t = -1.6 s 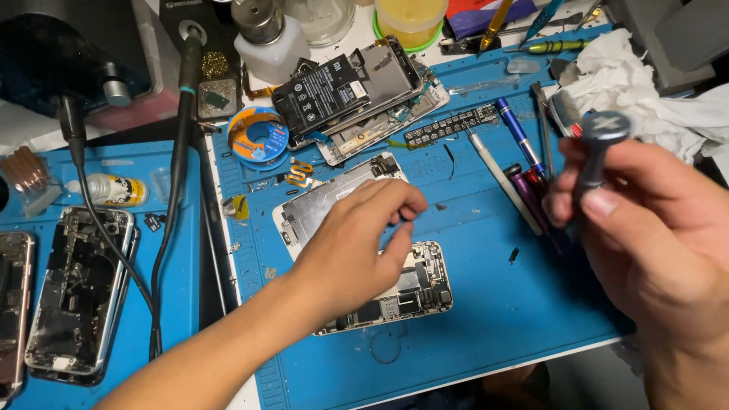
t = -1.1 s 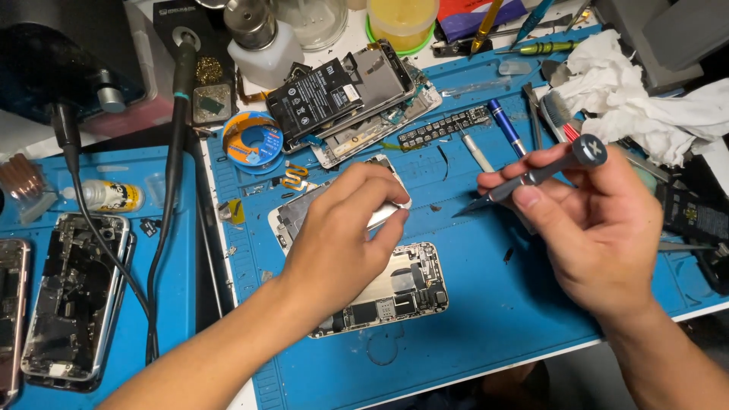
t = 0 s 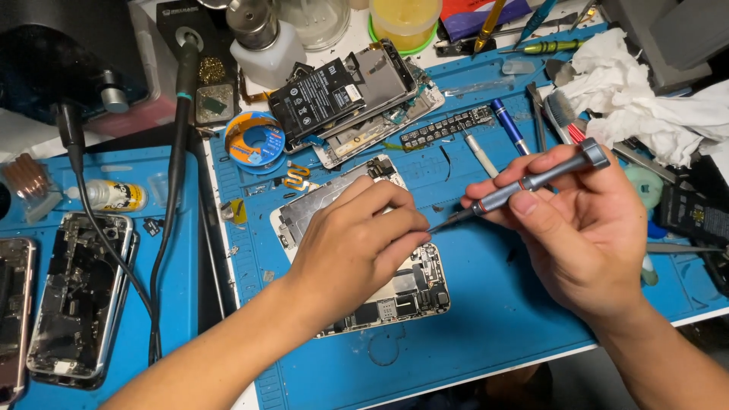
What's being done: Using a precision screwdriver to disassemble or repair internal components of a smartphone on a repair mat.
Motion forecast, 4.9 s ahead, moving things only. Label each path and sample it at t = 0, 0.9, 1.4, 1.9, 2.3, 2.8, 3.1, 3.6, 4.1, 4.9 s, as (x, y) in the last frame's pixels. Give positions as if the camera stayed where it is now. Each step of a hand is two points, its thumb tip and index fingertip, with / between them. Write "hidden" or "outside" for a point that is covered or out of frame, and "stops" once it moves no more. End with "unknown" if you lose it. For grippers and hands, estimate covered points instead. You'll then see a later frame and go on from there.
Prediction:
gray-blue precision screwdriver: (524, 186) (527, 208) (511, 211) (492, 209) (478, 215) (475, 220) (471, 225) (488, 188) (481, 187) (480, 187)
left hand: (429, 235)/(424, 232) (430, 236)/(420, 231) (430, 243)/(413, 238) (394, 285)/(383, 282) (395, 294)/(394, 282) (386, 296)/(408, 275) (381, 294)/(420, 271) stops
right hand: (518, 200)/(526, 170) (513, 222)/(547, 201) (482, 237)/(593, 192) (478, 244)/(547, 179) (470, 251)/(522, 187) (463, 256)/(513, 196) (461, 260)/(507, 203) (471, 205)/(535, 140) (465, 200)/(520, 138) (465, 199)/(520, 136)

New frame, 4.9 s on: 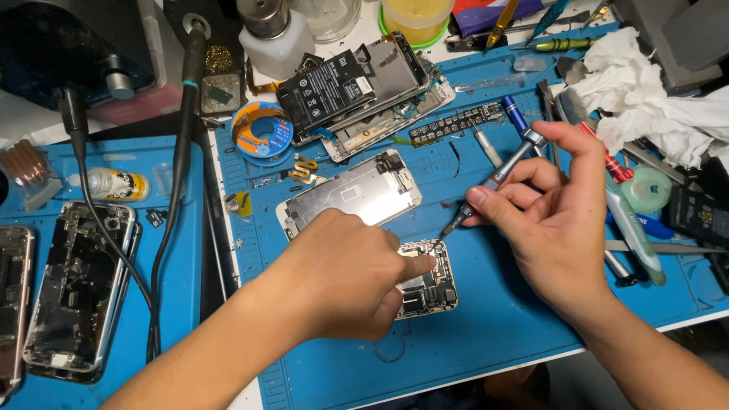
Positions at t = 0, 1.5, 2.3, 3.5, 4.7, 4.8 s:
gray-blue precision screwdriver: (493, 183) (484, 233) (487, 206) (508, 186) (515, 184) (515, 184)
left hand: (386, 290)/(429, 266) (377, 290)/(433, 263) (377, 289)/(433, 264) (390, 288)/(416, 269) (402, 295)/(429, 273) (402, 294)/(434, 270)
right hand: (478, 195)/(536, 133) (455, 256)/(508, 220) (470, 245)/(532, 175) (479, 223)/(559, 142) (484, 215)/(571, 136) (485, 216)/(571, 134)

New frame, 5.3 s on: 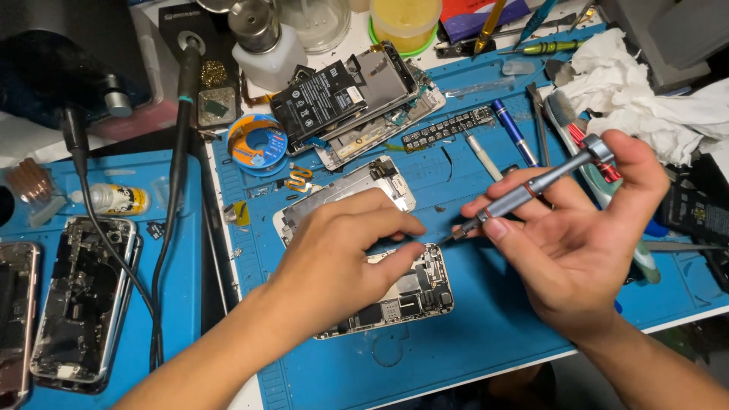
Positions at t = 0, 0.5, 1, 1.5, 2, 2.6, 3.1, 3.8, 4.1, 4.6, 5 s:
gray-blue precision screwdriver: (526, 191) (530, 201) (539, 204) (555, 199) (554, 222) (549, 239) (553, 229) (549, 231) (540, 246) (525, 246) (487, 223)
left hand: (419, 246)/(422, 231) (431, 254)/(431, 246) (434, 253)/(435, 254) (430, 255)/(429, 250) (435, 264)/(427, 254) (434, 261)/(424, 252) (436, 260)/(429, 246) (437, 258)/(425, 250) (434, 255)/(426, 250) (433, 256)/(421, 254) (405, 258)/(401, 245)
right hand: (494, 228)/(597, 141) (496, 229)/(606, 167) (501, 232)/(617, 174) (517, 228)/(646, 153) (501, 240)/(639, 205) (492, 246)/(638, 242) (500, 243)/(644, 226) (496, 245)/(638, 229) (484, 261)/(630, 255) (477, 271)/(609, 253) (466, 260)/(541, 193)

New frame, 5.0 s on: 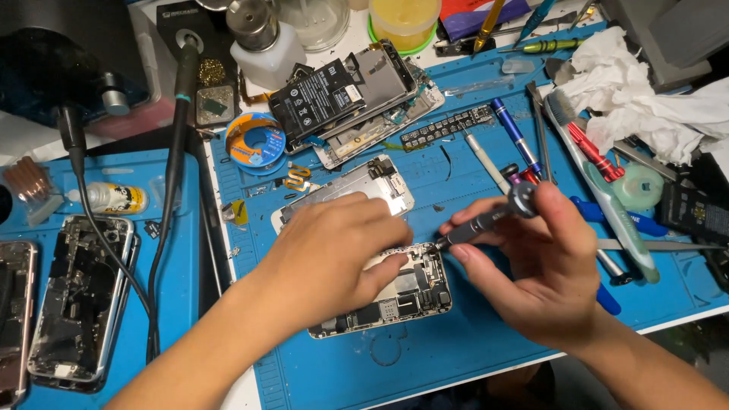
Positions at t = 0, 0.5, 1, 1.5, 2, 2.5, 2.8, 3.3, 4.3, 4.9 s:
gray-blue precision screwdriver: (484, 222) (476, 218) (476, 219) (476, 219) (467, 235) (445, 244) (451, 240) (448, 249) (447, 234) (433, 248)
left hand: (403, 258)/(399, 245) (392, 270)/(395, 273) (396, 276)/(397, 275) (396, 274)/(396, 275) (403, 278)/(403, 273) (382, 275)/(418, 268) (377, 279)/(411, 268) (384, 276)/(407, 269) (400, 266)/(421, 269) (407, 272)/(397, 276)
right hand: (463, 259)/(537, 192) (458, 255)/(516, 191) (456, 256)/(515, 195) (456, 256)/(514, 196) (447, 262)/(489, 224) (438, 265)/(451, 248) (461, 265)/(463, 237) (467, 261)/(458, 253) (467, 246)/(445, 225) (455, 256)/(443, 253)

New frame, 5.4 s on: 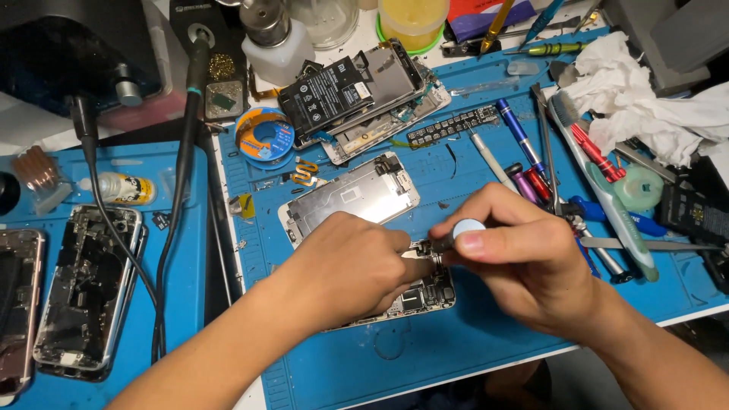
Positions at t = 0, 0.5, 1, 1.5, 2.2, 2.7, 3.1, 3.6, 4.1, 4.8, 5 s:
gray-blue precision screwdriver: (452, 239) (544, 169) (533, 163) (546, 169) (532, 177) (538, 181) (535, 190) (539, 195) (545, 200) (542, 208) (533, 208)
left hand: (404, 268)/(408, 274) (402, 278)/(414, 271) (407, 224)/(418, 215) (432, 238)/(434, 224) (447, 247)/(445, 239) (447, 244)/(444, 240) (444, 242)/(441, 241) (441, 239)/(440, 240) stops
right hand: (455, 252)/(462, 249) (519, 214)/(635, 123) (510, 198)/(579, 128) (521, 199)/(623, 119) (508, 208)/(601, 129) (508, 215)/(612, 135) (498, 221)/(614, 154) (503, 218)/(620, 169) (505, 224)/(632, 175) (500, 237)/(628, 191) (495, 238)/(623, 189)

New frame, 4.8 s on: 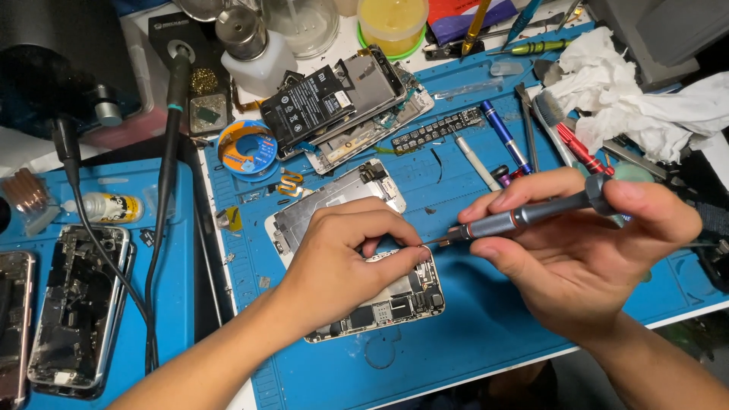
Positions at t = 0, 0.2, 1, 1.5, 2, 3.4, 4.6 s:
gray-blue precision screwdriver: (518, 218) (509, 218) (527, 216) (523, 220) (518, 223) (522, 217) (538, 213)
right hand: (481, 246)/(598, 202) (476, 248)/(593, 201) (493, 238)/(622, 199) (489, 242)/(616, 202) (485, 246)/(609, 203) (489, 241)/(611, 201) (507, 234)/(629, 200)

